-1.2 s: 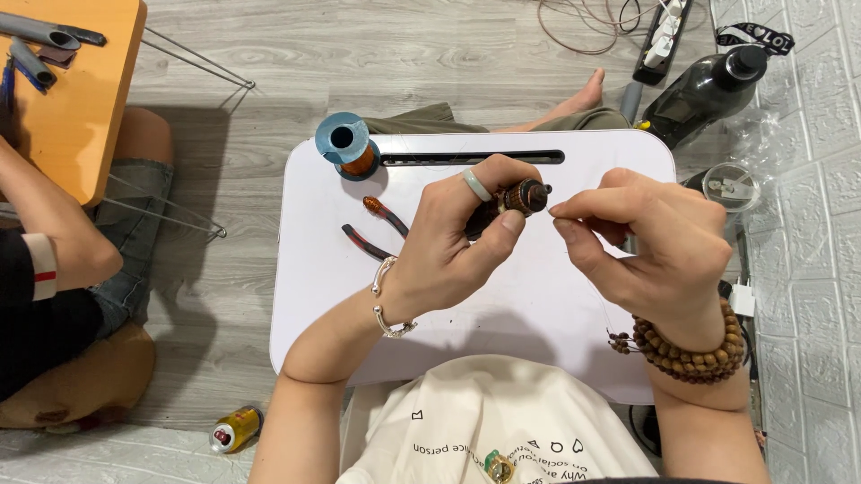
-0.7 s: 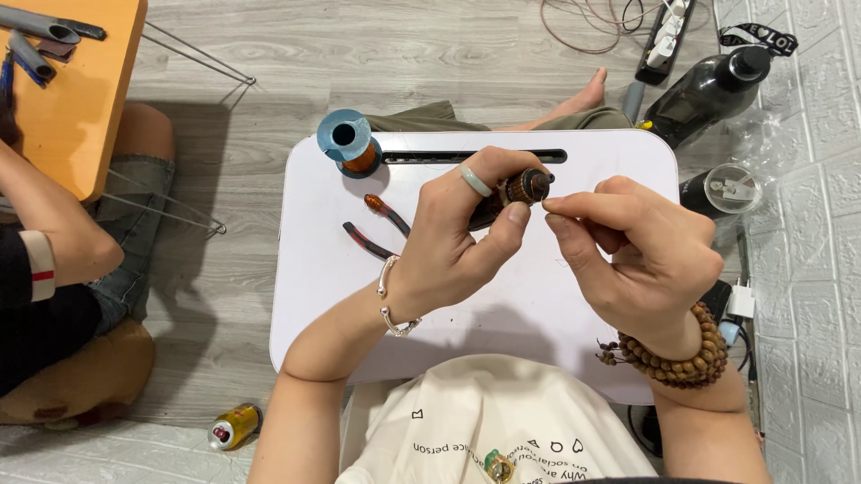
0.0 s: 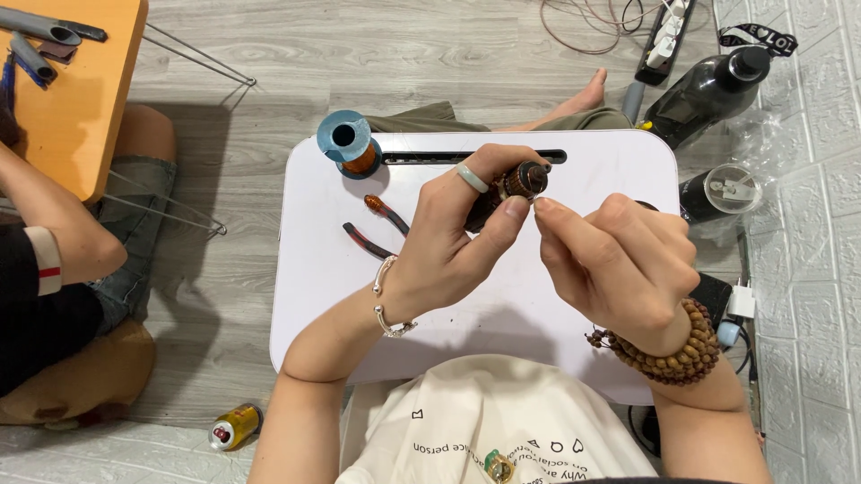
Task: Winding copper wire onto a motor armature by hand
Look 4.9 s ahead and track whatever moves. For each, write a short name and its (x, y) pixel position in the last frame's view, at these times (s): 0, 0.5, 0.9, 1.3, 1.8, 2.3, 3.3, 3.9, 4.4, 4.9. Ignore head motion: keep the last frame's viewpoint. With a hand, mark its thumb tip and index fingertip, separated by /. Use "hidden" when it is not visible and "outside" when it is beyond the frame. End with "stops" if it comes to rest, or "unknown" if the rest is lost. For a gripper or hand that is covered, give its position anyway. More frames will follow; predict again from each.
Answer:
dark motor armature: (506, 192) (510, 189) (518, 187) (519, 187) (516, 184) (510, 180) (500, 175) (496, 181) stops
left hand: (518, 207)/(541, 168) (522, 204)/(545, 166) (509, 198)/(549, 154) (511, 195)/(550, 154) (507, 191)/(547, 149) (502, 188)/(537, 138) (492, 182)/(526, 129) (489, 184)/(524, 134) (494, 181)/(525, 124) (506, 190)/(529, 140)
right hand: (549, 210)/(545, 202) (556, 196)/(540, 196) (558, 198)/(540, 195) (558, 196)/(540, 194) (541, 204)/(526, 199) (537, 208)/(520, 204) (522, 218)/(503, 219) (507, 222)/(504, 234) (504, 231)/(501, 243) (501, 233)/(503, 248)

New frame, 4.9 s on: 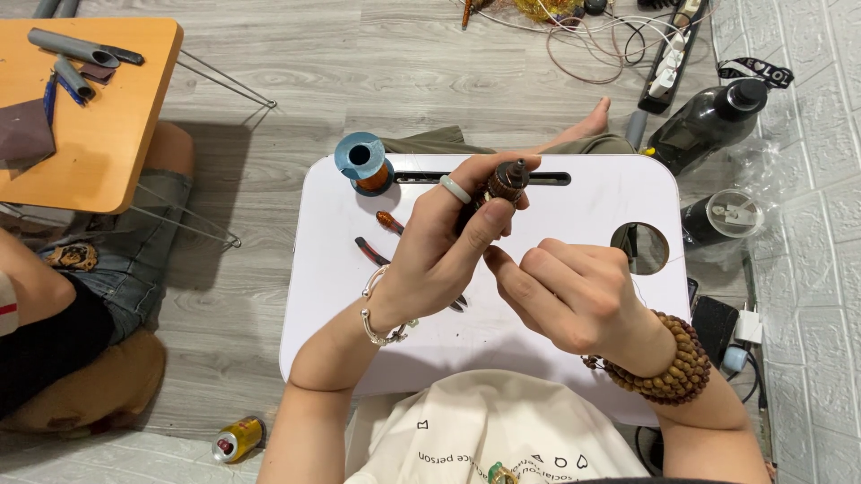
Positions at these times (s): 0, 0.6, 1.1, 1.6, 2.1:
dark motor armature: (496, 198) (496, 198) (478, 212) (493, 227) (509, 245)
thin copper wire strand: hidden hidden (596, 180) (600, 224) (550, 250)
left hand: (509, 209)/(530, 163) (506, 207)/(529, 164) (497, 223)/(518, 192) (513, 238)/(529, 209) (531, 258)/(544, 227)
right hand: (504, 249)/(505, 263) (499, 250)/(510, 277) (668, 181)/(673, 194) (657, 229)/(698, 163) (556, 247)/(564, 252)

